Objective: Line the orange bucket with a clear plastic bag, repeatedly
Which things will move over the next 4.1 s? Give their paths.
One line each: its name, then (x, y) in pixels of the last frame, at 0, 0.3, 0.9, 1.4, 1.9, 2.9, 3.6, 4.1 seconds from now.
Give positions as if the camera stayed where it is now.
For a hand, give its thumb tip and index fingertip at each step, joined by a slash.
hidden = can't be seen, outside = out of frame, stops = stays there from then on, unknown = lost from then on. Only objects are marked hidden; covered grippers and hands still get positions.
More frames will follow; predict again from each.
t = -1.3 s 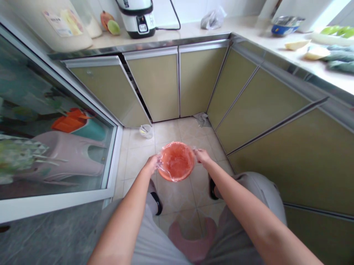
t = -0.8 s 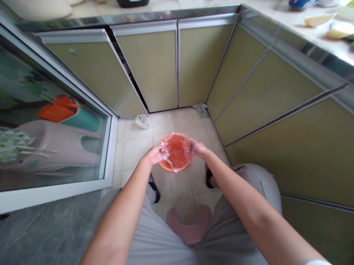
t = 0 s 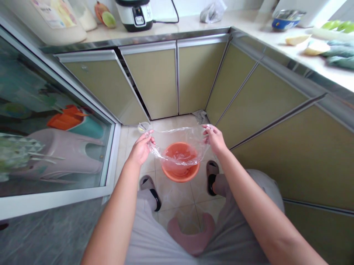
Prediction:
clear plastic bag: (178, 147) (182, 153) (203, 199) (196, 228) (193, 219) (179, 191) (177, 184) (180, 181)
left hand: (152, 136)/(152, 131) (142, 153)/(145, 143) (133, 228)/(138, 197) outside/(205, 262) (151, 198)/(152, 189) (164, 165)/(163, 166) (158, 159)/(158, 160) (157, 164)/(157, 164)
right hand: (205, 126)/(203, 127) (222, 135)/(217, 137) (274, 203)/(254, 195) outside/(210, 255) (231, 191)/(227, 174) (196, 166)/(196, 165) (195, 156)/(196, 154) (202, 157)/(202, 158)

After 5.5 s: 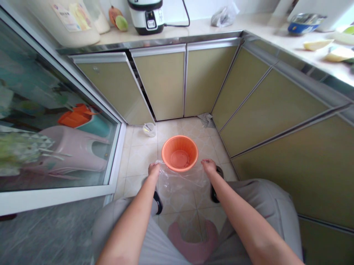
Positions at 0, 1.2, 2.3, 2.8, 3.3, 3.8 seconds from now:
clear plastic bag: (181, 182) (184, 188) (183, 188) (187, 131) (182, 159) (188, 176)
left hand: (161, 164)/(160, 163) (131, 138)/(145, 160) unknown
right hand: (202, 162)/(202, 161) (249, 137)/(228, 165) (206, 158)/(212, 161) (274, 31)/(246, 53) (209, 195)/(218, 205) (226, 143)/(225, 150)

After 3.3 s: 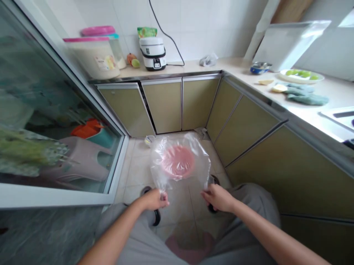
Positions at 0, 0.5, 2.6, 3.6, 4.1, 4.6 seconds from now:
clear plastic bag: (180, 160) (183, 171) (176, 157) (177, 164) (178, 161) (177, 161)
left hand: (174, 200)/(168, 201) (159, 139)/(156, 148) (161, 152)/(159, 156) (159, 160)/(158, 162) (163, 160)/(165, 154) (164, 149)/(164, 152)
right hand: (201, 189)/(209, 196) (212, 146)/(212, 151) unknown

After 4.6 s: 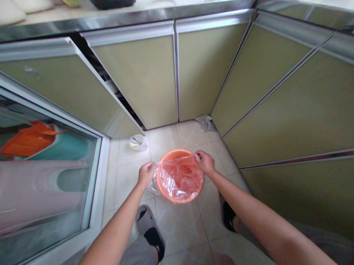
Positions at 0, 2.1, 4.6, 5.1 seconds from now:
right hand: (195, 155)/(195, 155) (191, 184)/(189, 184) (183, 174)/(182, 172) (187, 178)/(182, 171)

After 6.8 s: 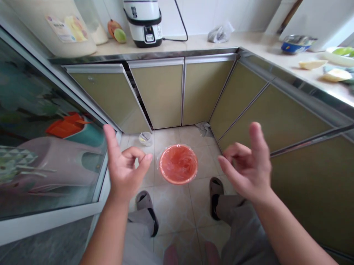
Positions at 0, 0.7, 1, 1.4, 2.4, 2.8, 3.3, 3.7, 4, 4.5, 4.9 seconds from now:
clear plastic bag: (178, 163) (178, 163) (178, 163) (179, 163) (179, 159) (176, 159) (187, 181) (196, 242) (201, 260) (180, 208) (178, 202)
left hand: (153, 154)/(118, 129) (161, 167)/(160, 164) (156, 168)/(155, 169) (158, 165)/(159, 168) (161, 155)/(160, 158) (163, 152)/(161, 156) (154, 194)/(151, 201) outside (147, 229)/(143, 236) (160, 184)/(157, 186) (155, 178)/(153, 174)
right hand: (217, 155)/(233, 125) (202, 164)/(200, 160) (204, 161)/(203, 161) (198, 164)/(196, 166) (198, 152)/(199, 153) (194, 148)/(196, 149) (222, 194)/(222, 199) outside (250, 260)/(248, 261) (208, 193)/(210, 195) (205, 178)/(205, 179)

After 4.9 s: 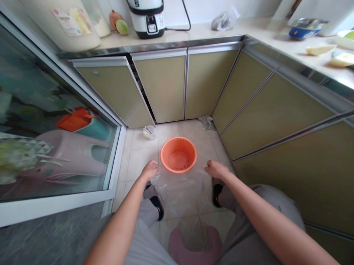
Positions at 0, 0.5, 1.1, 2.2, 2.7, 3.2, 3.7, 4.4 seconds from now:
clear plastic bag: (181, 190) (182, 187) (178, 183) (180, 183) (183, 194) hidden (182, 145) (185, 151)
left hand: (160, 169)/(158, 165) (159, 166)/(159, 160) (151, 130)/(151, 147) (165, 171)/(159, 165) (155, 196)/(156, 193) unknown
right hand: (207, 169)/(208, 169) (208, 166)/(210, 168) (209, 130)/(214, 146) (195, 157)/(204, 160) (210, 169)/(215, 171) unknown

